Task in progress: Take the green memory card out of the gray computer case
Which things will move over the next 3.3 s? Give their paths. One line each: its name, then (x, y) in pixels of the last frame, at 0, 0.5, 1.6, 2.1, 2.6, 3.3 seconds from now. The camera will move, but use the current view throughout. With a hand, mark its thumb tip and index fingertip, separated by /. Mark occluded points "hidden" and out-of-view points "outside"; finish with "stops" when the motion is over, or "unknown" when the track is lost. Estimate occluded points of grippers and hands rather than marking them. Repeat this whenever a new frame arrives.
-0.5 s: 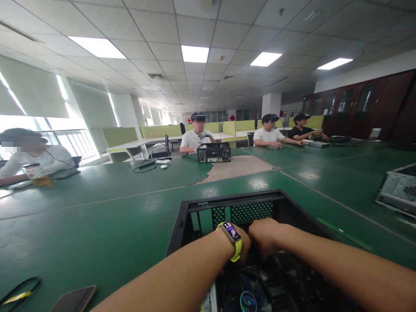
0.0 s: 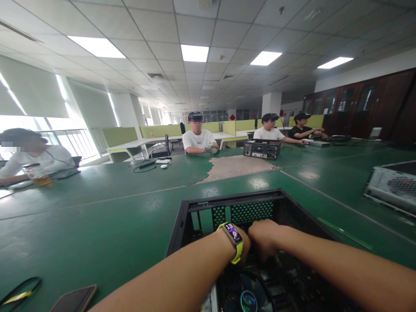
black mesh computer case: (257, 251) (257, 251) (257, 251) (250, 234) (203, 163) (203, 163)
gray computer case: (394, 187) (394, 187) (394, 187) (394, 187) (394, 187) (324, 207)
left hand: (236, 266)/(238, 259) (234, 270)/(240, 256) (236, 272)/(237, 258) (248, 237)/(237, 228) (210, 216)/(195, 231) (206, 228)/(193, 239)

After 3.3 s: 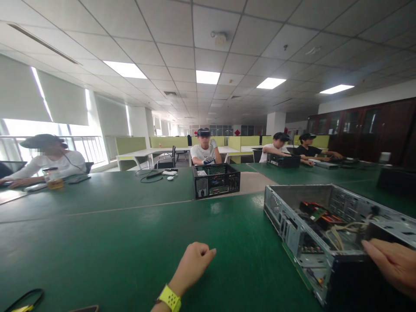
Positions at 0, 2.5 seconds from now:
gray computer case: (341, 238) (278, 280)
left hand: (216, 250)/(203, 262) (261, 231)/(257, 237)
right hand: (364, 246)/(366, 254) (307, 302)/(300, 304)

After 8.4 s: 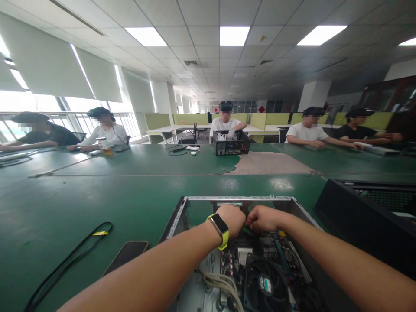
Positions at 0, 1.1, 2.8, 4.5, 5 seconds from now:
gray computer case: (240, 258) (240, 258) (240, 258) (243, 190) (226, 173)
green memory card: hidden (254, 203) hidden (216, 167) (216, 198)
left hand: (238, 227)/(237, 226) (252, 223)/(243, 210) (226, 234)/(231, 226) (212, 175)/(208, 182) (217, 203)/(211, 212)
right hand: (255, 229)/(249, 233) (250, 203)/(246, 202) (251, 229)/(250, 230) (212, 206)/(208, 193) (373, 205)/(389, 201)

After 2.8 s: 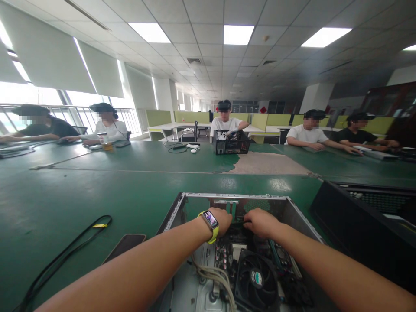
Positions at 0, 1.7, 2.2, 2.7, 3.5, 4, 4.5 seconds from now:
gray computer case: (237, 256) (240, 188) (225, 171) stops
green memory card: hidden (214, 165) (213, 195) (236, 175) (257, 238) hidden hidden
black computer case with red card: (368, 227) (368, 227) (361, 228) (331, 247) (254, 250) stops
left hand: (222, 230)/(227, 223) (209, 173)/(206, 179) (213, 200)/(207, 208) (240, 181)/(231, 188) (245, 235)/(248, 234) unknown
right hand: (246, 226)/(246, 227) (209, 202)/(206, 190) (365, 207)/(381, 204) (324, 257)/(308, 235) (267, 257)/(262, 251) (270, 259)/(265, 258) (275, 261)/(264, 257)

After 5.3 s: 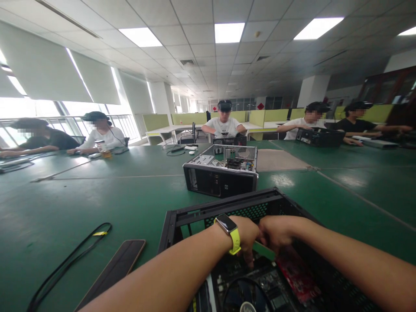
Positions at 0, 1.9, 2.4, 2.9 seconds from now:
left hand: (251, 272)/(249, 256) (237, 276)/(245, 262) (241, 273)/(244, 263) (245, 273)/(245, 266)

